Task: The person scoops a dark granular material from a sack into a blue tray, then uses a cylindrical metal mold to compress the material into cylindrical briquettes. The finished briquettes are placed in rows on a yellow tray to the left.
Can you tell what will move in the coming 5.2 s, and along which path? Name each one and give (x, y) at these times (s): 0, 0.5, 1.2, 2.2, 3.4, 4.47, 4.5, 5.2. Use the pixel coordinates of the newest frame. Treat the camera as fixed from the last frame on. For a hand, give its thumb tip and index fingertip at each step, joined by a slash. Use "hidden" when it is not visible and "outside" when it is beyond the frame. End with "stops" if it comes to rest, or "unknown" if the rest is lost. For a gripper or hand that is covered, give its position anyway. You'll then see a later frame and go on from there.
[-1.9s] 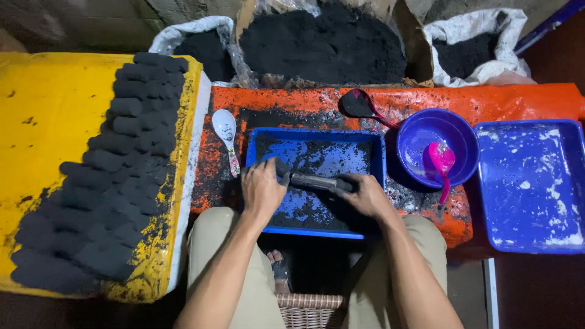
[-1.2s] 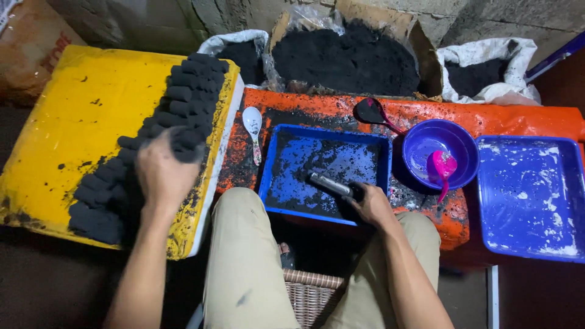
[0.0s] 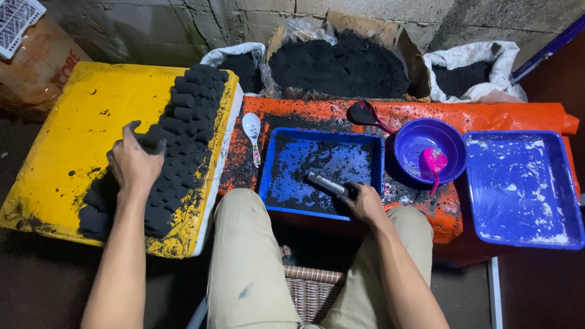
cylindrical metal mold tube: (327, 184) (327, 184) (325, 187) (302, 178) (284, 156) (281, 142) (282, 141) (309, 158)
dark plunger rod: (351, 193) (351, 192) (351, 192) (338, 179) (356, 180) (336, 153) (335, 153) (352, 147)
left hand: (159, 146)/(134, 127) (160, 142)/(131, 126) (294, 211)/(310, 179) (297, 185)/(303, 171) (277, 160)/(280, 150) (293, 146)/(281, 154) (293, 147)/(282, 154) (318, 166)/(312, 168)
right hand: (341, 197)/(344, 185) (342, 197)/(344, 185) (338, 195)/(339, 184) (359, 197)/(354, 180) (365, 187)/(370, 180) (342, 175)/(344, 157) (345, 174)/(345, 156) (337, 162)/(345, 147)

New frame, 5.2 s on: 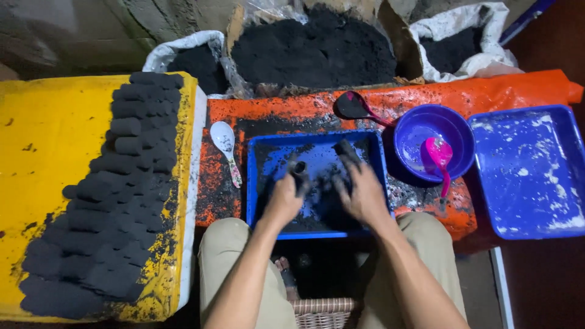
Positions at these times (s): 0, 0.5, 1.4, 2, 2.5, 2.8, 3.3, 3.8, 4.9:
cylindrical metal mold tube: (299, 175) (336, 181) (340, 174) (340, 173) (343, 173) (344, 173) (345, 171) (341, 172) (339, 167)
left hand: (311, 185)/(304, 187) (307, 198)/(312, 187) (311, 224)/(286, 184) (337, 239)/(339, 234) (283, 224)/(284, 204) (267, 236)/(280, 185) (263, 227)/(275, 177) (288, 232)/(276, 179) (319, 194)/(275, 198)
right hand: (335, 179)/(341, 158) (324, 185)/(334, 172) (336, 183)/(340, 163) (338, 182)/(341, 162) (339, 182)/(343, 163) (338, 181)/(342, 162) (339, 180)/(344, 162) (337, 181)/(343, 161) (335, 176)/(340, 156)

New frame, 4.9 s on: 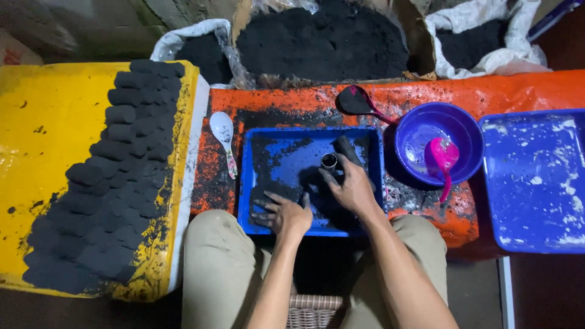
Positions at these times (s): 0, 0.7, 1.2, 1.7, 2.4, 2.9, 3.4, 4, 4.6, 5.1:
cylindrical metal mold tube: (330, 165) (334, 165) (325, 167) (325, 170) (314, 176) (288, 193) (285, 187) (298, 176) (297, 179) (291, 180)
left hand: (309, 191)/(266, 192) (300, 166)/(259, 153) (303, 149)/(270, 131) (313, 150)/(281, 132) (296, 201)/(307, 185) (283, 206)/(288, 202) (282, 196)/(288, 185) (287, 183)/(296, 164) (291, 185)/(299, 167) (287, 188)/(294, 171)
right hand: (324, 174)/(332, 154) (324, 172)/(334, 154) (319, 176)/(325, 155) (317, 181)/(325, 160) (309, 187)/(311, 166) (330, 206)/(308, 192) (332, 206)/(309, 191) (314, 188)/(309, 179) (332, 198)/(314, 177) (333, 193)/(311, 181)

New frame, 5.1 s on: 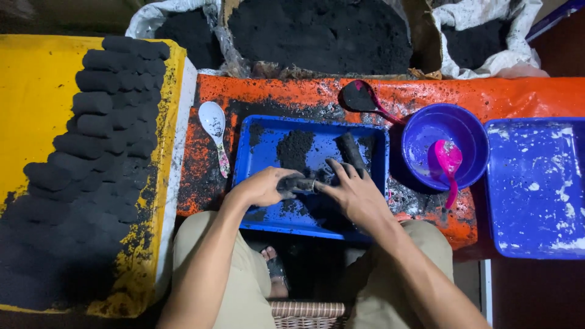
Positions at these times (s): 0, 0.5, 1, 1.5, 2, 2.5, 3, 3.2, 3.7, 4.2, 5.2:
cylindrical metal mold tube: (298, 185) (300, 168) (299, 164) (309, 168) (313, 166) (310, 164) (312, 161) (312, 161) (313, 163) (354, 163) (334, 173)
left hand: (295, 195)/(301, 175) (289, 178)/(298, 157) (282, 174)/(297, 155) (289, 171)/(308, 157) (292, 165)/(311, 156) (292, 171)/(309, 152) (290, 158)/(309, 151) (291, 160)/(308, 152) (296, 168)/(312, 151) (321, 178)/(281, 132) (305, 160)/(308, 157)
right hand: (340, 197)/(317, 185) (320, 196)/(312, 171) (320, 188)/(315, 176) (315, 183)/(317, 179) (324, 175)/(326, 175) (326, 175)/(328, 164) (320, 171)/(321, 172) (320, 172)/(322, 171) (330, 166)/(335, 168) (341, 173)/(354, 156) (325, 184)/(336, 164)

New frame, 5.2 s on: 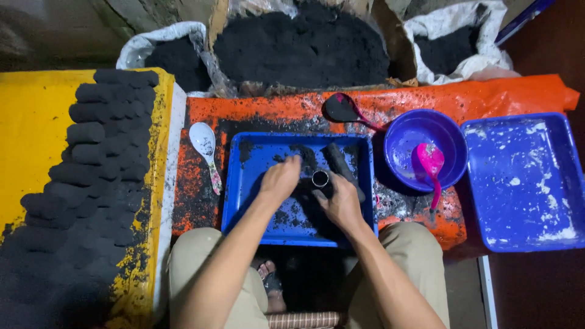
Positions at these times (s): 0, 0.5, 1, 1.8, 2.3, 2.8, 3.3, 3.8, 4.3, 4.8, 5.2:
cylindrical metal mold tube: (321, 182) (317, 181) (316, 180) (327, 182) (315, 179) (334, 181) (328, 181) (327, 180) (326, 180) (325, 179) (333, 184)
left hand: (294, 171)/(297, 168) (310, 181)/(305, 166) (320, 181)/(316, 163) (331, 173)/(333, 165) (297, 181)/(271, 154) (316, 185)/(323, 155) (302, 175)/(306, 167) (318, 159)/(319, 163) (319, 172)/(320, 170) (311, 199)/(297, 161) (308, 201)/(315, 183)
right hand: (313, 193)/(322, 173) (307, 192)/(314, 175) (309, 191)/(317, 183) (311, 187)/(319, 187) (306, 191)/(313, 178) (322, 192)/(330, 175) (316, 193)/(325, 173) (308, 195)/(314, 184) (305, 189)/(313, 187) (319, 192)/(323, 179) (324, 195)/(329, 187)

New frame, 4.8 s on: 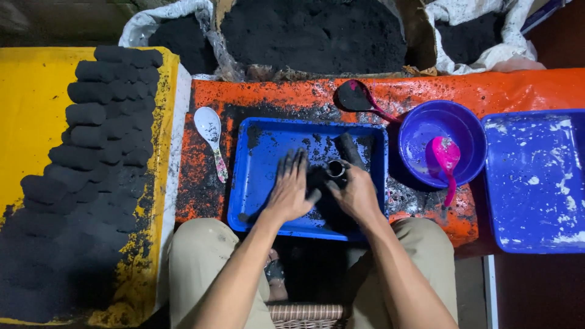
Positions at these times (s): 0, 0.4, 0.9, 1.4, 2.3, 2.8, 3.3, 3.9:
left hand: (321, 192)/(307, 152) (316, 194)/(324, 175) (349, 228)/(309, 180) (319, 221)/(314, 176) (302, 154)/(259, 139) (311, 160)/(298, 143) (303, 156)/(297, 150) (311, 143)/(323, 164)
right hand: (329, 185)/(334, 172) (334, 188)/(340, 180) (333, 186)/(340, 181) (335, 188)/(341, 181) (334, 189)/(338, 178) (333, 186)/(338, 174) (331, 187)/(335, 172) (319, 188)/(323, 177)

